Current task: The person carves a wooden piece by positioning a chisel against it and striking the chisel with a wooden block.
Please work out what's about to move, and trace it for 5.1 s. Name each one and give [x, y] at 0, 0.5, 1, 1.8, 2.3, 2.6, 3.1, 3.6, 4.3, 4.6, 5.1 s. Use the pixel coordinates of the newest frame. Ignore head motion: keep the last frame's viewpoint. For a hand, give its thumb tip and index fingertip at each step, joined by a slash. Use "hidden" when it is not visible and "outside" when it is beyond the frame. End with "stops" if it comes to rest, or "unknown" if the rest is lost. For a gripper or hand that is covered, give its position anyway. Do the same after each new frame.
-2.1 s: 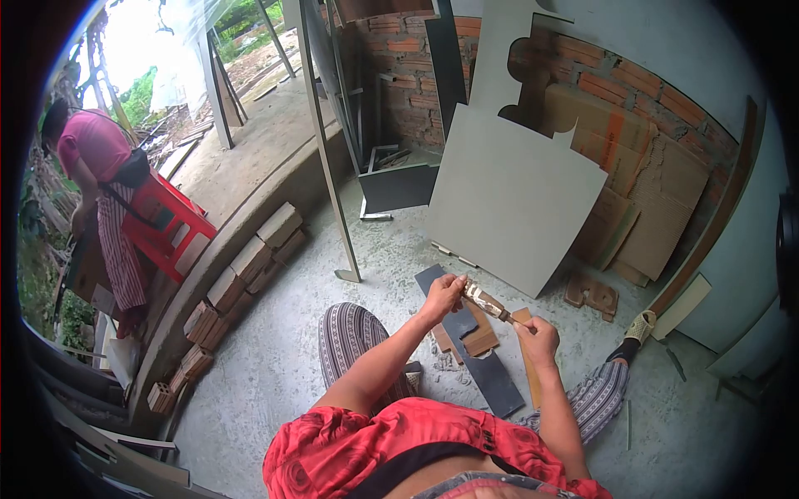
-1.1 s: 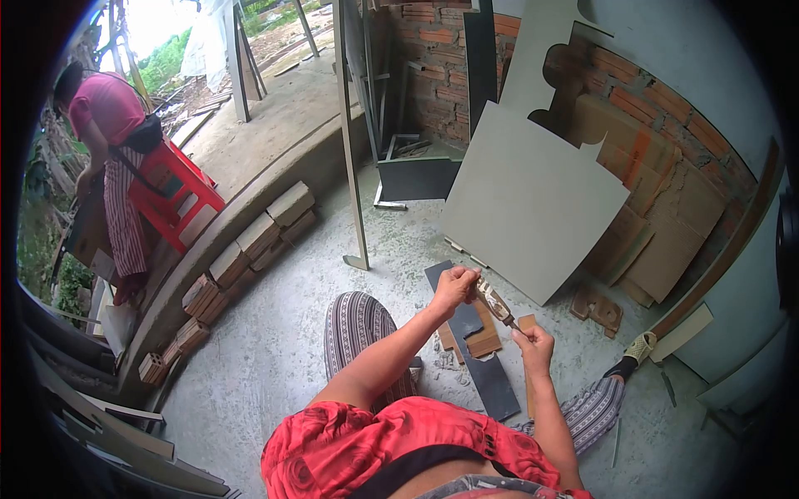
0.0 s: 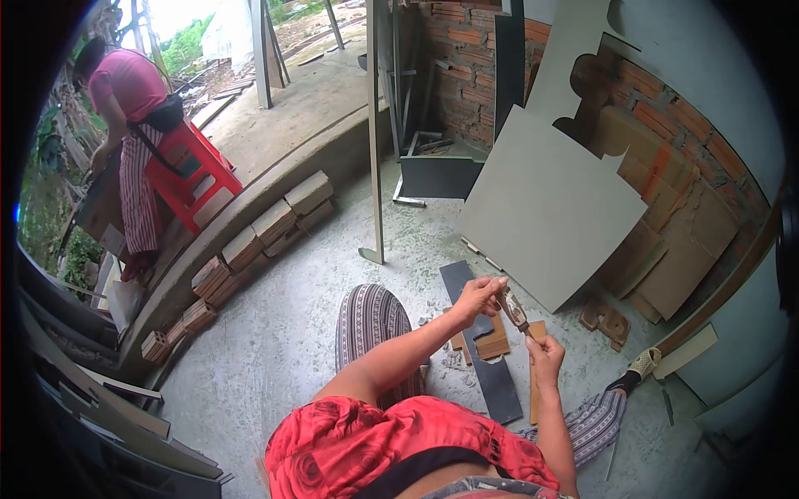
wooden-handled chisel: [519, 319] [500, 317] [507, 305] [497, 314] [498, 317] [499, 321] [504, 314] [489, 297] [483, 310] stops
long orange-brown wooden block: [536, 372] [536, 372] [536, 372] [536, 372] [536, 372] [536, 372] [536, 372] [537, 366] [540, 365] [543, 328] [522, 322]
left hand: [504, 278]/[501, 291] [498, 276]/[496, 278] [503, 279]/[503, 259] [492, 272]/[484, 280] [490, 275]/[482, 284] [485, 269]/[480, 284] [506, 301]/[504, 301] [493, 296]/[490, 290] [492, 309]/[487, 295] [491, 311]/[488, 296] [492, 315]/[490, 302]
right hand: [529, 340]/[532, 347] [505, 335]/[507, 344] [514, 326]/[500, 339] [507, 331]/[497, 349] [510, 335]/[500, 353] [510, 338]/[501, 355] [512, 333]/[503, 346] [527, 398]/[552, 386] [531, 390]/[539, 382] [532, 362]/[541, 349] [516, 368]/[538, 341]

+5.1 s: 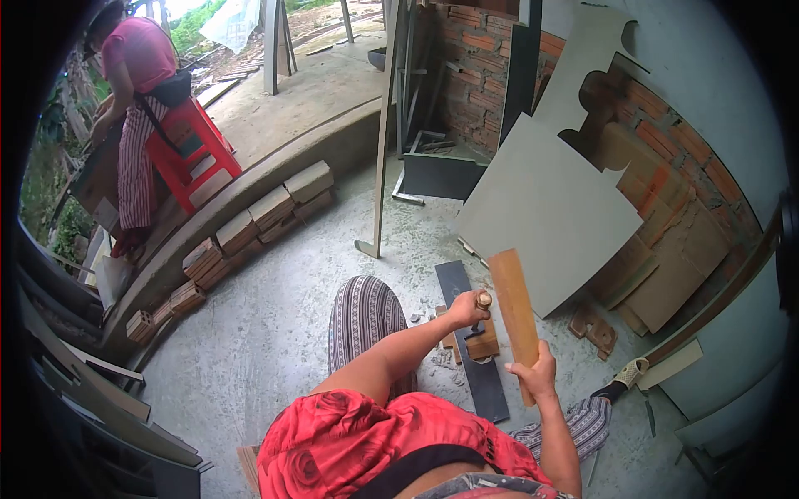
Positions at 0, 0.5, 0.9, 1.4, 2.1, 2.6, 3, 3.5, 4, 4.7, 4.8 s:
long orange-brown wooden block: [518, 322] [511, 319] [508, 321] [500, 323] [503, 325] [506, 327] [506, 318] [502, 324] stops

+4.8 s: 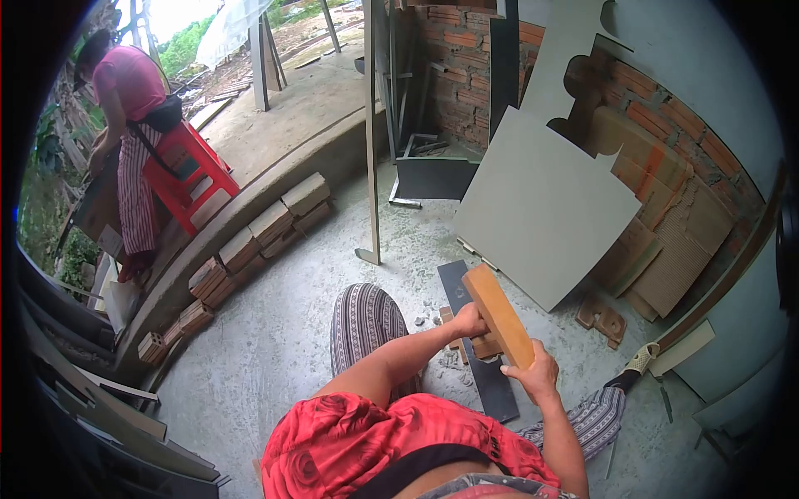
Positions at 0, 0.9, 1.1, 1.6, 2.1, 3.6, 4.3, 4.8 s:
long orange-brown wooden block: [503, 323] [530, 356] stops
left hand: [494, 324]/[494, 310] [396, 211]/[413, 227] [416, 216]/[420, 229] [419, 221]/[421, 231] [418, 216]/[423, 232] [411, 216]/[418, 232] stops
right hand: [506, 370]/[529, 345] [521, 374]/[541, 358] [486, 373]/[508, 349] [475, 391]/[501, 353] [485, 388]/[511, 349] [491, 366]/[500, 375] [494, 355]/[503, 367] [497, 363]/[503, 373]

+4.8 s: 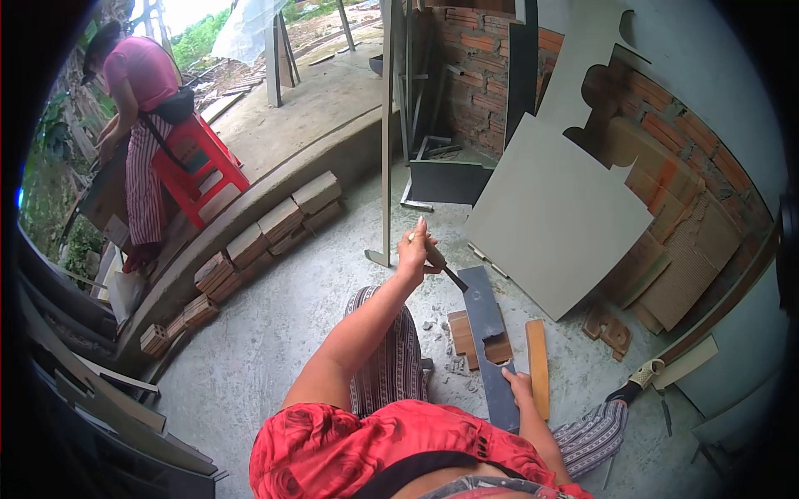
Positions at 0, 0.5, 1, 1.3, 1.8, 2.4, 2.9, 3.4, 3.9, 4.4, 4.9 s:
wooden-handled chisel: [439, 262] [449, 271] [465, 298] [474, 312] [479, 313] [487, 314] [485, 320] [489, 320] [494, 323] [494, 315] [496, 313]
long orange-brown wooden block: [539, 369] [539, 369] [539, 369] [538, 368] [540, 367] [539, 350] [520, 326] [521, 322] [524, 328] [529, 317] [537, 305]
left hand: [423, 218]/[426, 234] [435, 223]/[437, 239] [474, 256]/[467, 269] [494, 285]/[485, 295] [498, 304]/[486, 301] [501, 312]/[495, 307] [504, 318]/[500, 306] [502, 326]/[500, 314] [507, 330]/[506, 317] [507, 322]/[502, 312] [507, 317]/[503, 308]
right hand: [503, 371]/[509, 380] [495, 381]/[508, 380] [514, 374]/[535, 359] [527, 392]/[551, 379] [535, 400]/[550, 388] [531, 377]/[537, 372] [524, 374]/[544, 348] [525, 374]/[546, 350] [522, 376]/[542, 355] [517, 371]/[538, 345] [528, 364]/[554, 337]

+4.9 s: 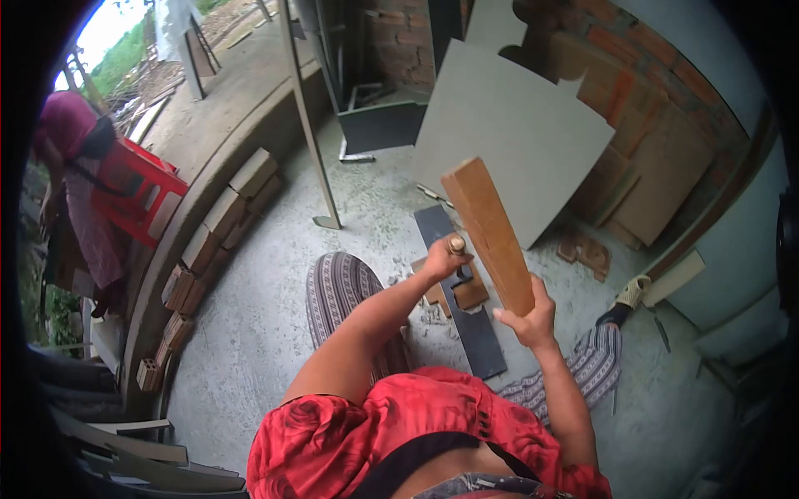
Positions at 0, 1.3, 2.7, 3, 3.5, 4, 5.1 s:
long orange-brown wooden block: [496, 243] [518, 292] [516, 299] [516, 299] [516, 299] [517, 301] [520, 287]
left hand: [470, 258]/[464, 249] [473, 275]/[468, 261] [466, 274]/[460, 258] stops
right hand: [499, 311]/[522, 276] [513, 323]/[533, 309] [478, 323]/[486, 310] [478, 323]/[486, 311] [480, 323]/[486, 310] [520, 331]/[539, 314] [519, 322]/[524, 311]

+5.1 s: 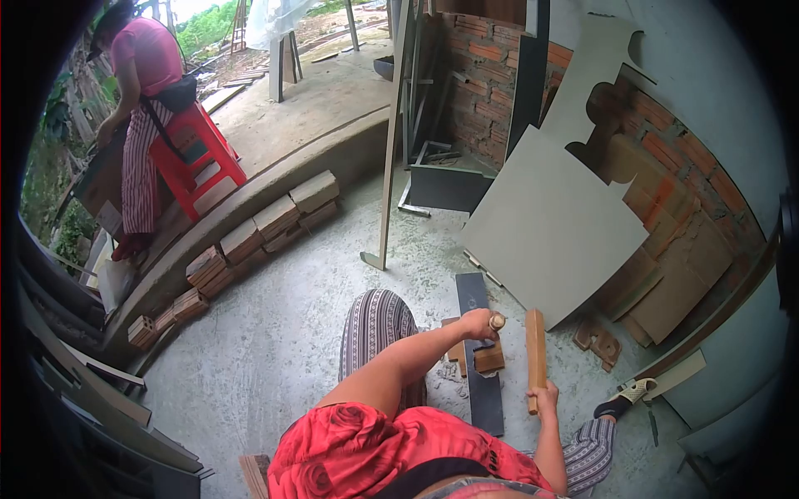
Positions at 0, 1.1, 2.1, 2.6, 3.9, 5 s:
long orange-brown wooden block: [537, 361] [510, 347] [518, 338] [531, 353] [524, 369] [526, 368]
left hand: [496, 342]/[498, 325] [498, 334]/[503, 322] [496, 335]/[502, 321] [496, 341]/[496, 328] [510, 319]/[507, 312] [503, 336]/[501, 323]
right hand: [529, 392]/[535, 383] [519, 399]/[540, 377] [518, 393]/[544, 368] [521, 388]/[541, 379] [508, 401]/[535, 386] [515, 396]/[534, 385]

